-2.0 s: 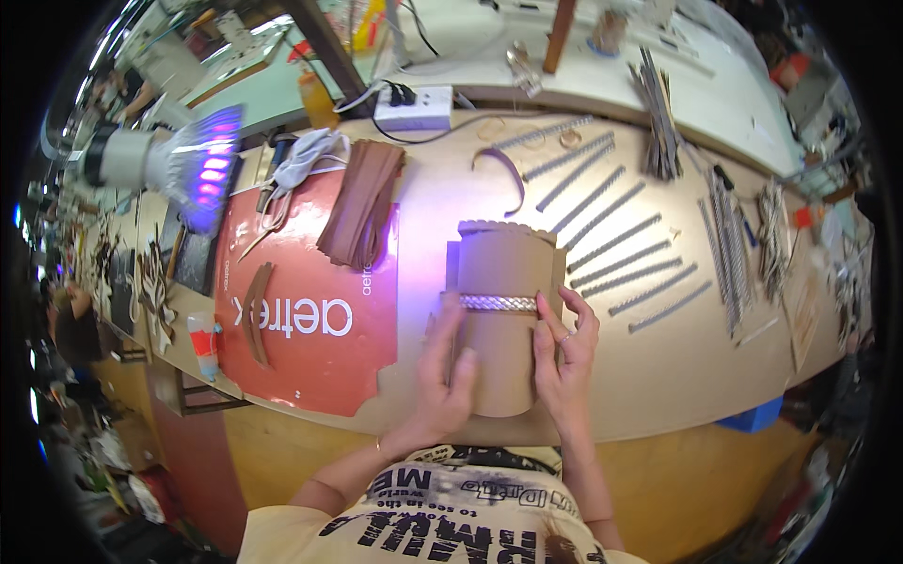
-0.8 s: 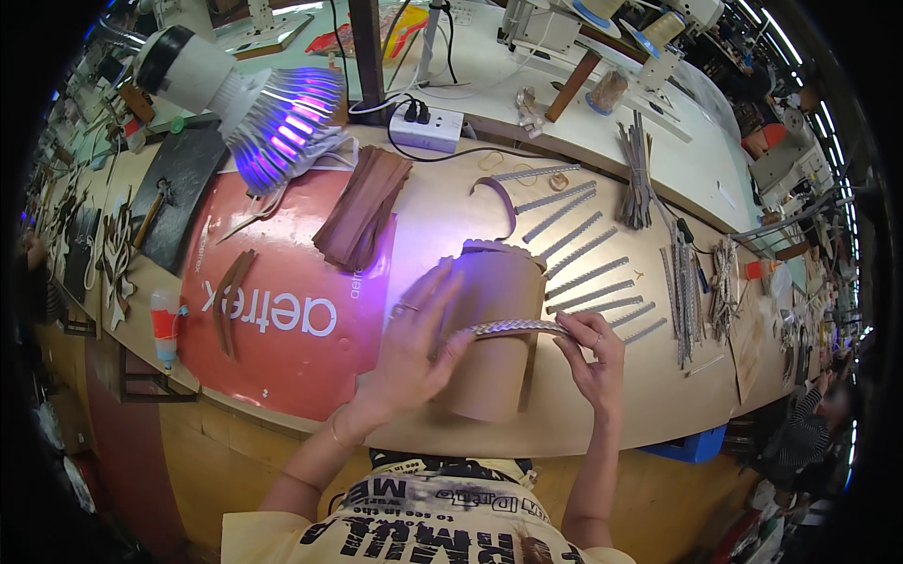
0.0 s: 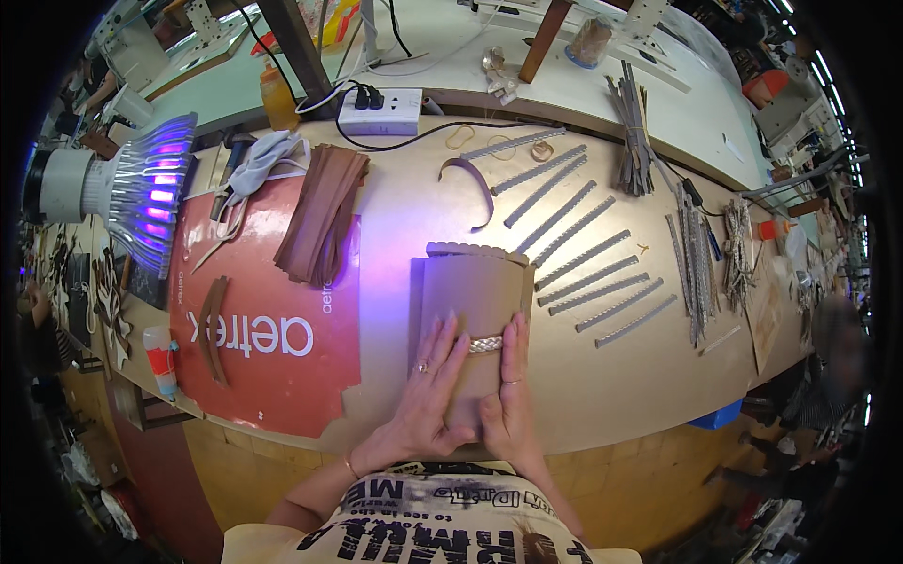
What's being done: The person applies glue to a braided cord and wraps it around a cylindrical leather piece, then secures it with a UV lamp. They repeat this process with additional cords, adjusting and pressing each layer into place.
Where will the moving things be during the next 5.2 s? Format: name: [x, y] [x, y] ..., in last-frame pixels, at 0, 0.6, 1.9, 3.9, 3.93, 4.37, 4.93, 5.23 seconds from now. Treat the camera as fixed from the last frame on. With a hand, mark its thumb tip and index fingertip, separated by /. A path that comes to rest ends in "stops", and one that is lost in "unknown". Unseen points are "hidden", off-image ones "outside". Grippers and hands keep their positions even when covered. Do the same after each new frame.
silver braided strap with leather backing: [484, 344] [490, 319] [219, 332] stops
brown leather strip: hidden hidden hidden [234, 426] [260, 424] [425, 329] [483, 375] [480, 380]
left hand: [478, 432]/[458, 331] [480, 397]/[460, 325] [331, 191]/[320, 180] [226, 338]/[230, 333] [246, 346]/[247, 342] [379, 299]/[385, 291] [464, 379]/[428, 283] [457, 389]/[420, 292]
right hand: [478, 395]/[510, 324] [492, 351]/[526, 311] [570, 342]/[581, 325] [359, 156]/[364, 134] [356, 155]/[364, 133] [457, 365]/[429, 342] [489, 398]/[492, 335] [480, 388]/[476, 348]

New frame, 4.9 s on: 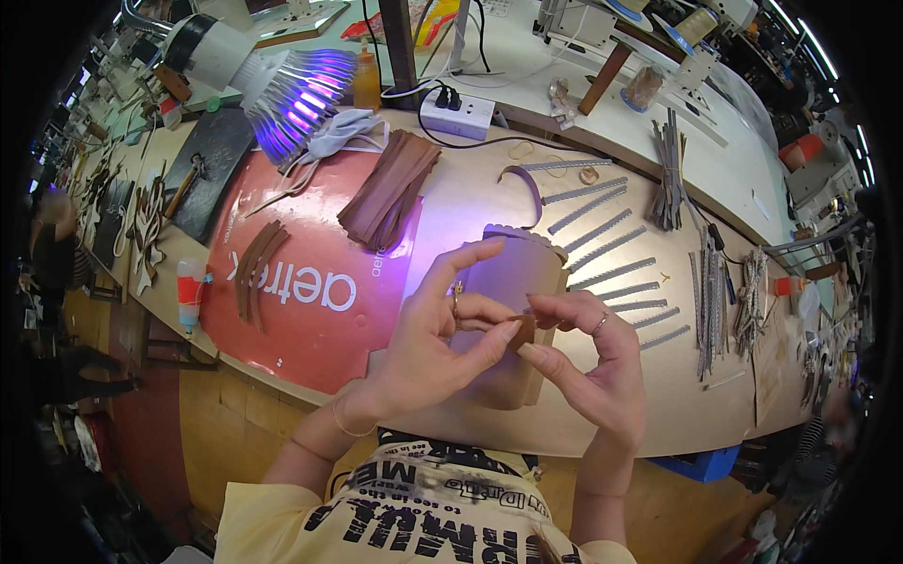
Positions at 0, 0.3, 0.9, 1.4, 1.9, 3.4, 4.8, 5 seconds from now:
brown leather strip: [523, 331] [521, 333] [510, 311] [504, 317] [508, 317] [508, 317] hidden hidden
silver braided cord: [660, 340] [660, 340] [660, 340] [663, 340] [656, 340] [444, 167] [477, 303] [471, 310]
left hand: [507, 330]/[492, 243] [501, 336]/[484, 249] [451, 292]/[439, 265] [431, 306]/[430, 283] [410, 303]/[414, 282] [402, 214]/[393, 188] [474, 315]/[481, 308] [468, 320]/[475, 301]
right hand: [525, 352]/[537, 297] [520, 340]/[523, 303] [567, 336]/[561, 333] [625, 350]/[629, 332] [634, 358]/[631, 337] [505, 146]/[508, 133] [493, 308]/[504, 318] [489, 315]/[502, 323]

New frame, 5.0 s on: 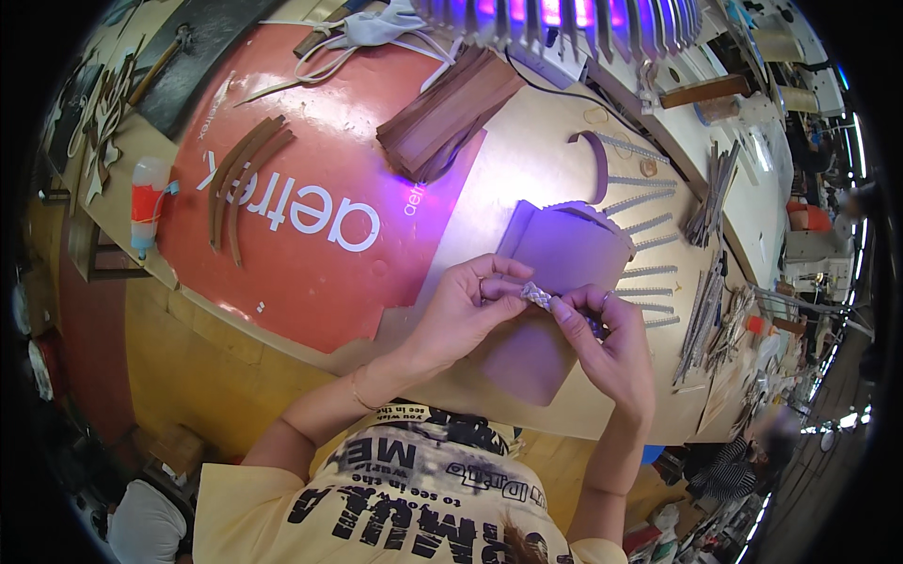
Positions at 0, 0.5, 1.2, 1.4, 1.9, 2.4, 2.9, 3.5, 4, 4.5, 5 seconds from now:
silver braided cord: [556, 306] [559, 311] [555, 300] [554, 300] [554, 299] [558, 301] [556, 305] [556, 302] [557, 301] [568, 311] [573, 316]
left hand: [522, 299]/[530, 276] [519, 299]/[523, 270] [521, 294]/[525, 265] [521, 295]/[525, 266] [520, 298]/[523, 260] [521, 282]/[519, 252] [515, 277]/[513, 261] [521, 279]/[514, 270] [523, 283]/[517, 274] [535, 339]/[550, 287] [527, 339]/[539, 284]
right hand: [557, 304]/[559, 311] [559, 310]/[562, 320] [557, 298]/[558, 309] [558, 298]/[559, 308] [557, 296]/[560, 309] [553, 294]/[559, 306] [569, 304]/[586, 290] [569, 302]/[598, 291] [570, 302]/[600, 291] [571, 309]/[597, 298] [591, 323]/[610, 315]

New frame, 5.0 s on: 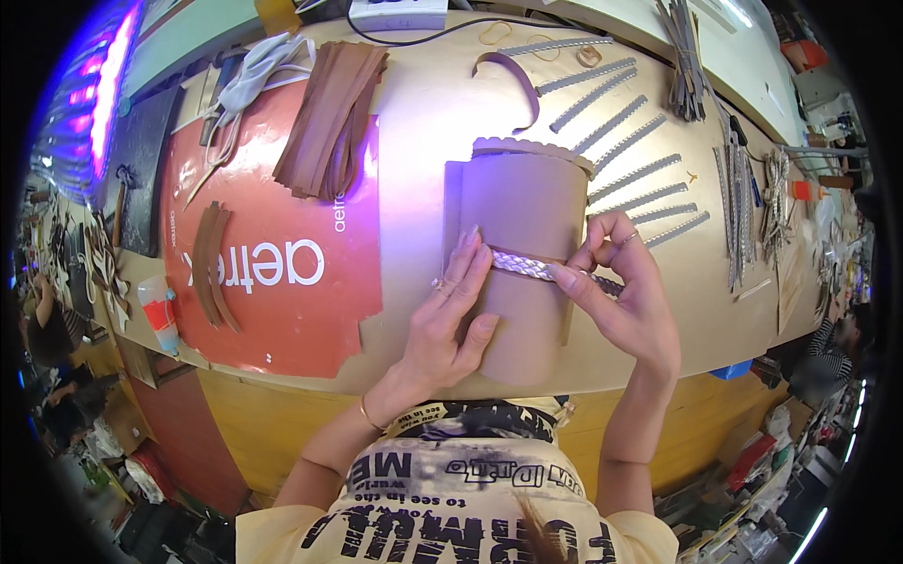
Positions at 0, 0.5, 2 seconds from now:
silver braided cord: [536, 268] [536, 273] [519, 256]
left hand: [496, 310]/[485, 246] [485, 311]/[475, 245] [537, 362]/[546, 291]
right hand: [558, 269]/[583, 251] [565, 272]/[584, 284] [565, 268]/[556, 291]

